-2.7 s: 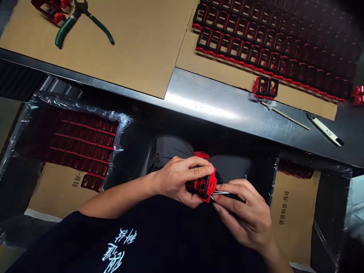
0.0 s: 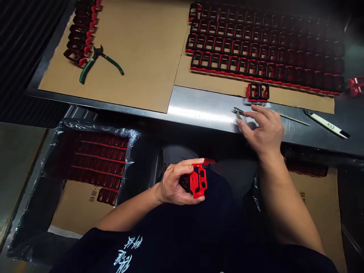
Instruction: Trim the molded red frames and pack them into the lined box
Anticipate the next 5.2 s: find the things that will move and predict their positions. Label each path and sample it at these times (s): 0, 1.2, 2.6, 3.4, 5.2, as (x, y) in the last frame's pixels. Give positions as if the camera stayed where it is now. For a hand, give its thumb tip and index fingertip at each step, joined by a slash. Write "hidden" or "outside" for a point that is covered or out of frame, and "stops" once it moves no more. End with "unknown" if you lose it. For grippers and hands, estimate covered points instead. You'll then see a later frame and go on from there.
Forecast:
red and black molded frame: hidden (219, 173) (216, 167) (215, 166) (351, 172)
red and black molded frame: (185, 182) (194, 181) (197, 179) (196, 178) (201, 165)
left hand: (206, 204)/(195, 169) (212, 204)/(207, 168) (213, 192)/(213, 159) (210, 190)/(211, 159) (213, 156)/(206, 154)
right hand: (240, 122)/(244, 117) (213, 184)/(204, 172) (215, 179)/(202, 169) (213, 178)/(204, 169) (345, 171)/(331, 173)

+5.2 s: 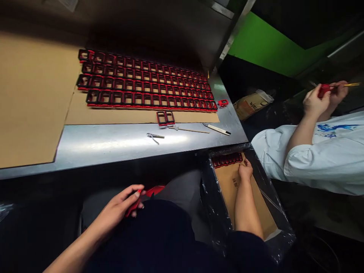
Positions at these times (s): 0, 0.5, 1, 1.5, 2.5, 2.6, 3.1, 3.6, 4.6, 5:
red and black molded frame: (134, 205) (149, 197) (134, 213) (141, 206) (143, 210) (142, 210) (143, 213) (140, 213) (140, 220) (143, 214)
left hand: (144, 188)/(144, 187) (139, 196)/(157, 179) (114, 240)/(146, 188) (132, 225)/(144, 193) (138, 226)/(136, 191) (137, 223)/(136, 189) (134, 223)/(136, 189) (134, 228)/(130, 186) (141, 238)/(132, 201) (145, 242)/(126, 186)
right hand: (242, 157)/(240, 160) (140, 217)/(148, 204) (137, 215)/(139, 223) (139, 220)/(135, 213) (145, 217)/(138, 207) (147, 217)/(139, 205) (146, 213)/(143, 204) (145, 212)/(146, 208) (149, 218)/(138, 216) (149, 213)/(137, 214)

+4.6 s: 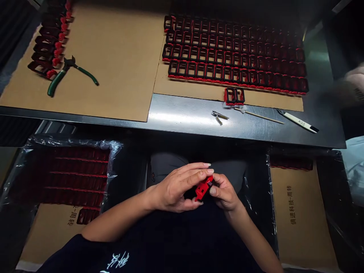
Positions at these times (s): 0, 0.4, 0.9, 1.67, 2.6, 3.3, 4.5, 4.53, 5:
red and black molded frame: (204, 188) (204, 184) (202, 180) (194, 179) (200, 182) (194, 176) (198, 188) stops
metal nail clipper: (219, 117) (219, 117) (219, 117) (219, 117) (219, 117) (219, 117) (211, 195) stops
left hand: (203, 202)/(210, 171) (207, 207)/(202, 156) (206, 203)/(198, 152) (195, 202)/(201, 167) (200, 212)/(201, 171) (197, 192)/(195, 161) (201, 203)/(203, 170) stops
right hand: (209, 189)/(196, 183) (209, 185)/(191, 180) (209, 181)/(195, 176) (214, 176)/(208, 176) (200, 193)/(202, 189) (202, 166)/(206, 163) (210, 205)/(207, 202) stops

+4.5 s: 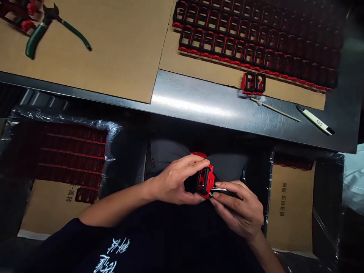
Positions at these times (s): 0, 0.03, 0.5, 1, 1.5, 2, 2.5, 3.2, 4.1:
red and black molded frame: (205, 181) (205, 181) (205, 181) (204, 182) (203, 181) (203, 181) (195, 176) (192, 177) (195, 187)
metal nail clipper: (219, 190) (219, 190) (218, 192) (217, 193) (215, 192) (214, 192) (215, 167) (232, 107) (232, 107)
left hand: (206, 196)/(212, 163) (206, 196)/(212, 163) (206, 196)/(213, 163) (204, 196)/(212, 165) (204, 196)/(212, 165) (203, 197)/(210, 165) (197, 195)/(198, 163) (197, 192)/(190, 167) (198, 196)/(195, 184)
right hand: (214, 199)/(213, 196) (214, 199)/(213, 196) (213, 201)/(213, 198) (212, 202)/(209, 196) (210, 202)/(206, 195) (209, 201)/(207, 196) (220, 176)/(219, 171) (203, 180)/(196, 168) (201, 184)/(196, 193)

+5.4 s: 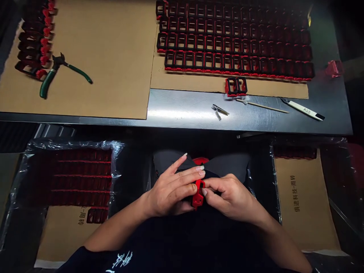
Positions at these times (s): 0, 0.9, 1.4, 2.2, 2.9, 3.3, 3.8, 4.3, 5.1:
red and black molded frame: (198, 193) (198, 194) (198, 195) (196, 186) (197, 184) (200, 180) stops
left hand: (201, 204)/(196, 191) (201, 205)/(196, 190) (202, 207)/(196, 191) (198, 213)/(193, 163) (198, 208)/(195, 167) (200, 204)/(196, 165) stops
right hand: (203, 191)/(205, 199) (202, 190)/(207, 201) (205, 193)/(204, 202) (203, 193)/(194, 188) (197, 190)/(200, 184) (200, 187)/(195, 180) (207, 175)/(202, 176) (206, 180)/(200, 175) (206, 178)/(199, 182)

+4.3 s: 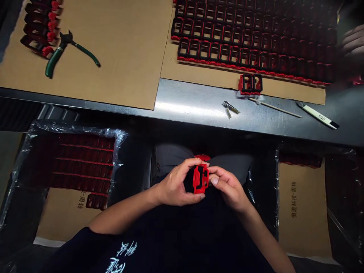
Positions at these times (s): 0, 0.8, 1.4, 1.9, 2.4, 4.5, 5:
red and black molded frame: (200, 179) (201, 178) (198, 176) (199, 174) (203, 173) (319, 159) (319, 159)
right hand: (210, 178)/(202, 172) (210, 176)/(201, 179) (204, 179)/(200, 177) (206, 183)/(200, 177) (206, 181)/(197, 177) (213, 165)/(209, 158) (218, 172)/(215, 165)

